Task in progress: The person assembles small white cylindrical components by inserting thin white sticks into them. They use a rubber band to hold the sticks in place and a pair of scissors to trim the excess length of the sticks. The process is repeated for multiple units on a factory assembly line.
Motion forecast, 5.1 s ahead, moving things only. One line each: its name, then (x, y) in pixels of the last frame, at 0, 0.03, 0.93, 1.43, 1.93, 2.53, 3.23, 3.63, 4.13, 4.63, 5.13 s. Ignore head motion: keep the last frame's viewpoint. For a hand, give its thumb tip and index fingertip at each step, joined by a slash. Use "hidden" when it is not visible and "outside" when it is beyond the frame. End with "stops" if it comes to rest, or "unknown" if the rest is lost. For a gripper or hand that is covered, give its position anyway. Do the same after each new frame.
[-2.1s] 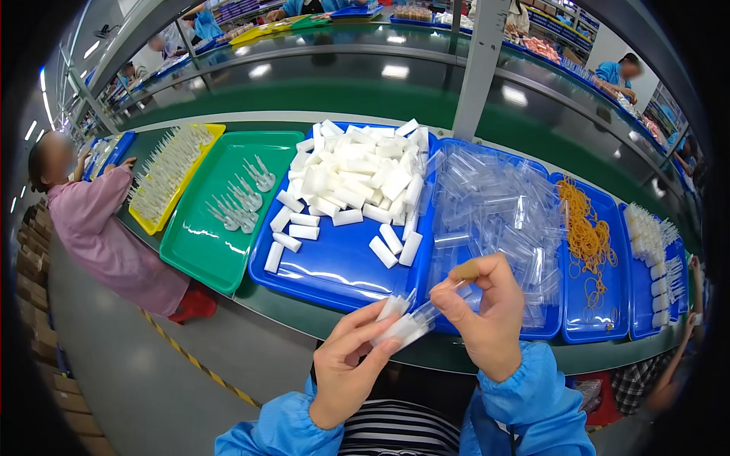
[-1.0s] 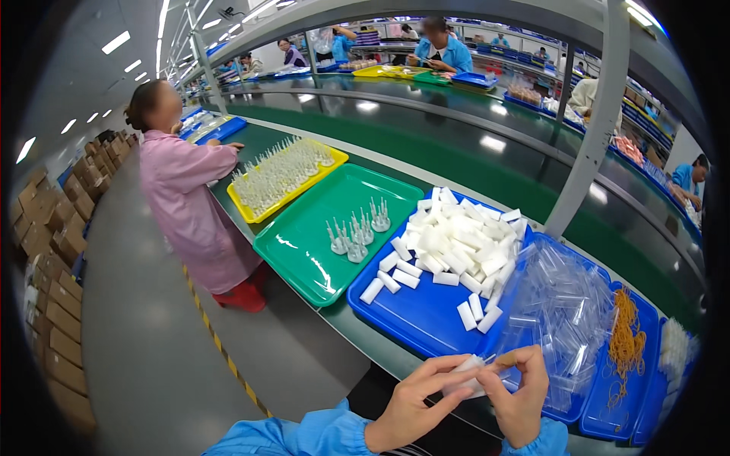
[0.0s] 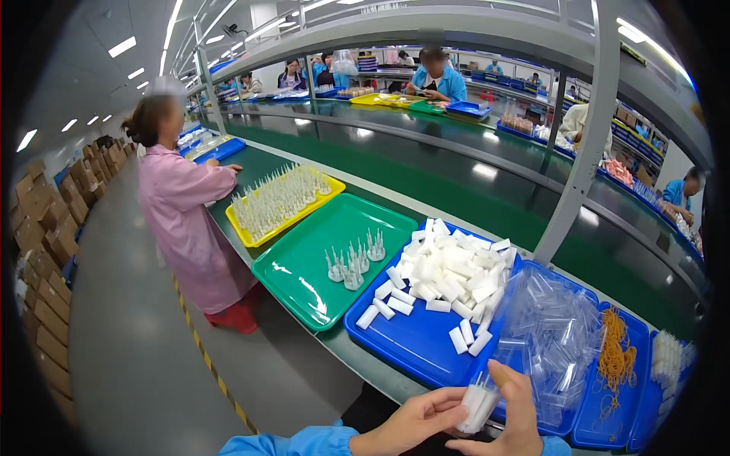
white foam and pin assembly: (477, 407) (480, 405) (451, 390) (457, 385) (457, 389) (450, 385) (459, 389) (464, 372) (477, 385) (465, 413) (461, 414)
clear plastic sleeve: hidden hidden hidden hidden (494, 379) (470, 387) (470, 393) (473, 379) (481, 388) hidden hidden
left hand: (462, 408)/(477, 393) (466, 412)/(480, 392) (445, 406)/(439, 374) (441, 394)/(444, 371) (438, 401)/(448, 384) (445, 401)/(447, 385) (454, 405)/(459, 386) (459, 405)/(465, 370) (473, 426)/(471, 377) (458, 406)/(470, 393) (459, 439)/(470, 407)
right hand: (459, 425)/(493, 375) (460, 425)/(493, 377) (508, 398)/(529, 358) (515, 359)/(513, 333) (487, 386)/(506, 364) (470, 396)/(489, 375) (480, 398)/(502, 379) (467, 402)/(506, 351) (463, 406)/(498, 362) (456, 430)/(477, 383) (444, 441)/(453, 407)

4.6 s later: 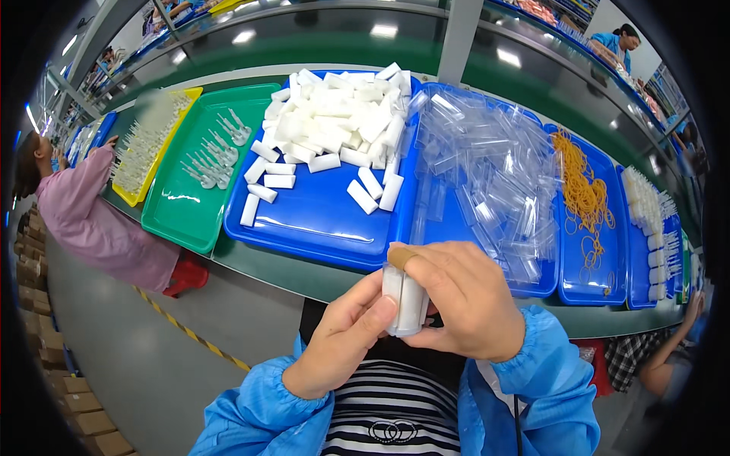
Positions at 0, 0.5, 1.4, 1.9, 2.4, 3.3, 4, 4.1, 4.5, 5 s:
white foam and pin assembly: (405, 301) (403, 300) (400, 299) (401, 271) (374, 299) (414, 317) (435, 308) (437, 306) (423, 319) (435, 328)
left hand: (388, 296)/(407, 268) (407, 342)/(416, 285) (434, 317)/(415, 303) (445, 293)/(438, 282) (405, 332)/(399, 317) (437, 337)/(434, 290) (446, 335)/(411, 230) (441, 324)/(414, 231) (441, 329)/(416, 243) (418, 371)/(411, 285)
right hand: (406, 324)/(400, 258) (392, 346)/(380, 300) (615, 235)/(618, 234) (487, 303)/(504, 256) (431, 366)/(432, 304) (433, 358)/(442, 309) (458, 352)/(470, 263) (450, 342)/(460, 255) (426, 357)/(435, 272) (438, 352)/(442, 282)

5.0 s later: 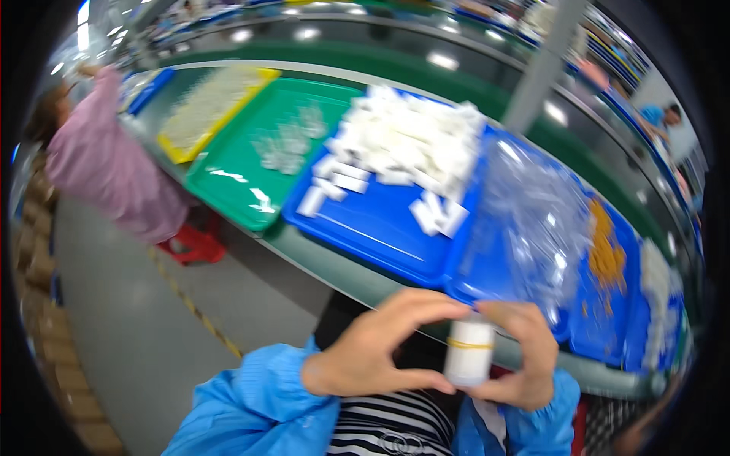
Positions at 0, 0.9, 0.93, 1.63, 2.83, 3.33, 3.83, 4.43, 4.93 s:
white foam and pin assembly: (469, 351) (454, 327) (451, 328) (454, 341) (450, 344) (426, 342) (446, 360) (447, 361) (440, 362)
yellow rubber band: (470, 344) (455, 323) (452, 323) (454, 338) (445, 357) (413, 359) (433, 365) (436, 367) (430, 370)
metal tweezers: hidden hidden hidden hidden (506, 335) (498, 333) (543, 344) (493, 373) (517, 339)
left hand: (444, 389)/(460, 308) (442, 329)/(448, 298) (443, 329)/(450, 302) (451, 344)/(463, 317) (460, 373)/(458, 315) (439, 359)/(446, 325) (456, 375)/(462, 336) (458, 379)/(463, 340) (459, 390)/(465, 362)
right hand: (461, 376)/(486, 310) (449, 365)/(482, 300) (450, 365)/(484, 301) (451, 363)/(477, 309) (567, 317)/(574, 304) (497, 365)/(497, 338) (555, 345)/(559, 328) (505, 374)/(511, 378) (533, 334)/(529, 321)

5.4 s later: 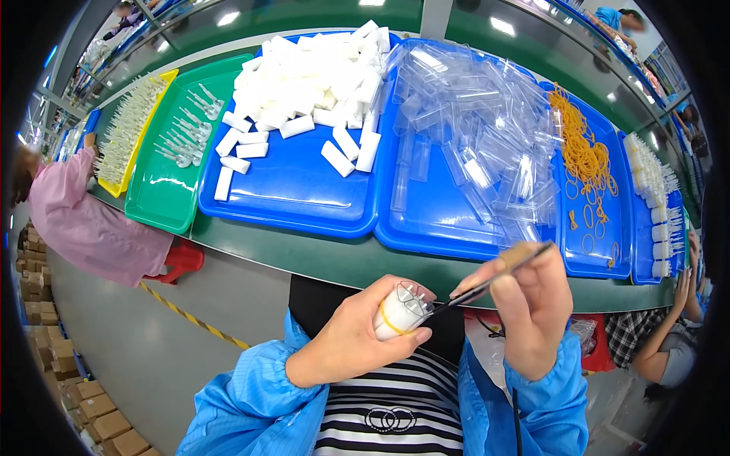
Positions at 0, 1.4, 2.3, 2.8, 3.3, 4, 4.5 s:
white foam and pin assembly: (401, 312) (344, 308) (649, 222) hidden hidden hidden hidden
yellow rubber band: (391, 324) (348, 305) hidden hidden hidden hidden hidden
metal tweezers: (488, 283) (454, 266) (464, 268) (464, 268) (464, 268) hidden hidden
pronged plastic base: (181, 160) (181, 160) (181, 160) (181, 160) (181, 160) (174, 190) (243, 243)
white foam piece: hidden hidden hidden (333, 162) (333, 162) (312, 182) (288, 181)
left hand: (429, 336)/(427, 297) (293, 259)/(395, 310) (458, 334)/(459, 311) (394, 319)/(411, 294) (183, 177)/(160, 149) (179, 205)/(171, 189) (246, 269)/(224, 247)
right hand: (492, 286)/(496, 266) (462, 290)/(461, 266) (652, 216)/(660, 214) (654, 221)/(662, 210) (527, 212)/(525, 175) (335, 188)/(322, 174) (301, 169)/(303, 151)

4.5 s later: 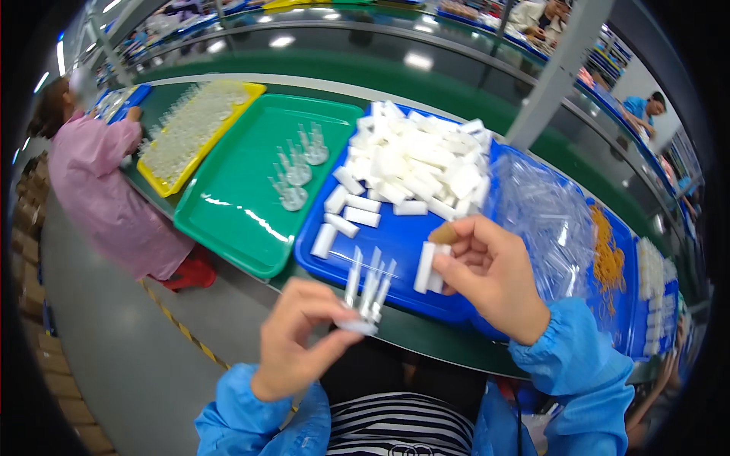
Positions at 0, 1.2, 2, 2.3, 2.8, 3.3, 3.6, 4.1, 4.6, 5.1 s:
pronged plastic base: (363, 310) (377, 318) (409, 332) (400, 332) (391, 324) (407, 335) (414, 335) (406, 334) (413, 339) (417, 326)
white foam piece: (431, 268) (387, 311) (428, 332) (414, 338) (405, 315) (422, 327) (434, 330) (426, 328) (429, 345) (431, 334)
white foam piece: hidden (430, 213) (436, 301) (415, 327) (390, 309) hidden hidden hidden hidden hidden
white foam piece: hidden hidden hidden (481, 247) (463, 255) (432, 269) (435, 299) (403, 323) (406, 321) (417, 314)
left hand: (354, 333)/(341, 311) (370, 338)/(370, 333) (392, 360)/(415, 357) (388, 354)/(401, 353) (381, 346)/(379, 338) (395, 369)/(411, 352) (400, 368)/(420, 358) (391, 356)/(397, 351) (388, 353)/(381, 346) (397, 349)/(381, 332)
right hand: (439, 259)/(437, 241) (421, 256)/(421, 247) (435, 277)/(435, 269) (422, 314)/(424, 297) (470, 261)/(455, 244) (437, 267)/(423, 247) (437, 281)/(419, 276) (427, 330)/(411, 294) (450, 331)/(435, 314) (446, 329)/(442, 305)

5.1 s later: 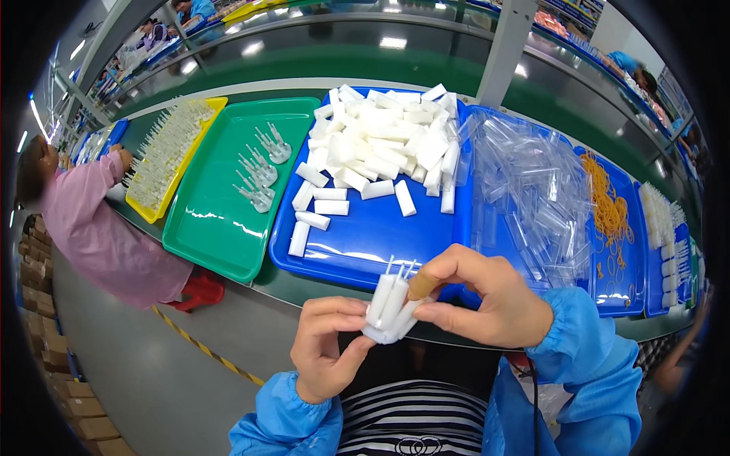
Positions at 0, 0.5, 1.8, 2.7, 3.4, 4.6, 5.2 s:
pronged plastic base: (390, 312) (388, 323) (399, 309) (390, 316) (372, 275) (447, 344) (432, 314)
white foam piece: (378, 189) (378, 189) (415, 237) (385, 311) hidden hidden hidden
white foam piece: (405, 197) (405, 197) (405, 197) (405, 197) (410, 228) (461, 357) hidden
left hand: (382, 338)/(358, 322) (388, 346)/(358, 320) (385, 342)/(405, 336) (389, 336)/(384, 324) (372, 310)/(385, 296) (431, 367)/(437, 336) (422, 333)/(425, 306)
right hand: (422, 313)/(412, 287) (413, 321)/(395, 300) (430, 238)/(425, 220) (405, 308)/(392, 289) (414, 231)/(405, 214) (469, 365)/(470, 344) (488, 284)/(474, 261)

